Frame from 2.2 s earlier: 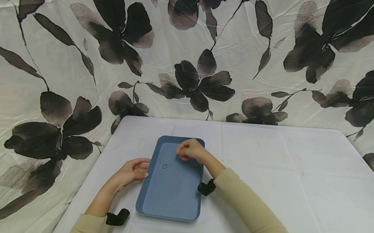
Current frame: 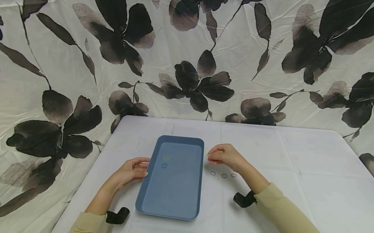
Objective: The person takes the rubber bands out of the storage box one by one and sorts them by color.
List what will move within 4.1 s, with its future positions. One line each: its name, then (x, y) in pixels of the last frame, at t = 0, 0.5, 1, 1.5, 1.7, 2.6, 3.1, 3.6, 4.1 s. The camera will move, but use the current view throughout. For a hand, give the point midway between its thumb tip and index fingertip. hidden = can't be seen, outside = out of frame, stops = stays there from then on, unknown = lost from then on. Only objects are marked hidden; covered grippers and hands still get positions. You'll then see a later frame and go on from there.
blue rubber band: (207, 157) (215, 157) (223, 159) (234, 162) (237, 164) (242, 174) stops
right hand: (202, 156) (210, 156) (218, 157) (229, 161) (231, 163) (236, 171) (235, 173) (237, 173) (236, 165)

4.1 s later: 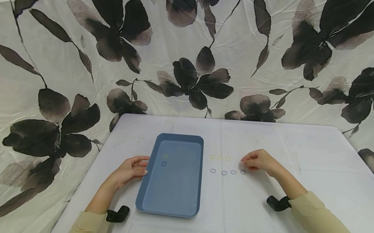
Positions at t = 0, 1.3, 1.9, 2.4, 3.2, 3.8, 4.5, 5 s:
blue rubber band: (164, 164) (164, 164) (164, 164) (164, 164) (164, 164) (163, 164) (166, 160) (168, 155)
right hand: (235, 162) (204, 142) (183, 144) (168, 150) (159, 161) (160, 164) (163, 161) (165, 155)

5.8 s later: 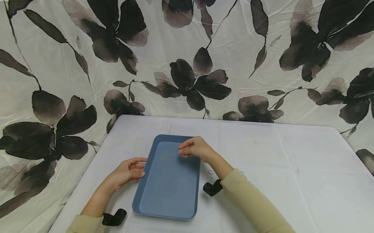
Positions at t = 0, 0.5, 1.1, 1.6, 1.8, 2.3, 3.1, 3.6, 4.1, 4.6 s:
blue rubber band: (178, 150) (190, 149) (206, 149) (221, 151) (226, 153) (232, 156) (243, 165) (247, 172) stops
right hand: (174, 150) (186, 147) (202, 148) (216, 151) (220, 153) (227, 155) (237, 164) (241, 171) stops

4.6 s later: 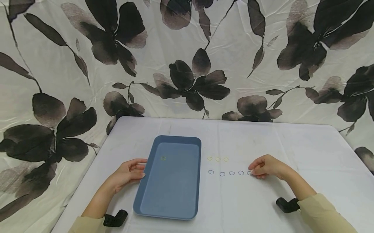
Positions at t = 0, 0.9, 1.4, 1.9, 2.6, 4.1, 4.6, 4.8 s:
right hand: (244, 171) (228, 149) (215, 140) (205, 140) (187, 140) (162, 155) (159, 157) (159, 158)

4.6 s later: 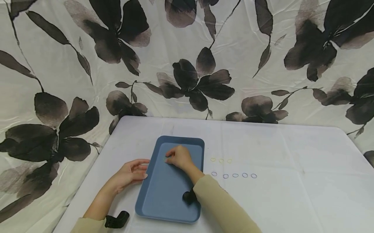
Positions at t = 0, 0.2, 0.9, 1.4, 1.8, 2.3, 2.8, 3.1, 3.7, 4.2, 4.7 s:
yellow rubber band: (166, 159) (166, 159) (167, 158) (170, 156) (172, 152) (180, 147) (189, 142) (199, 141) (221, 145) (231, 152) (236, 159)
right hand: (161, 157) (161, 159) (163, 158) (165, 156) (167, 150) (174, 146) (185, 142) (195, 141) (215, 144) (226, 150) (230, 158)

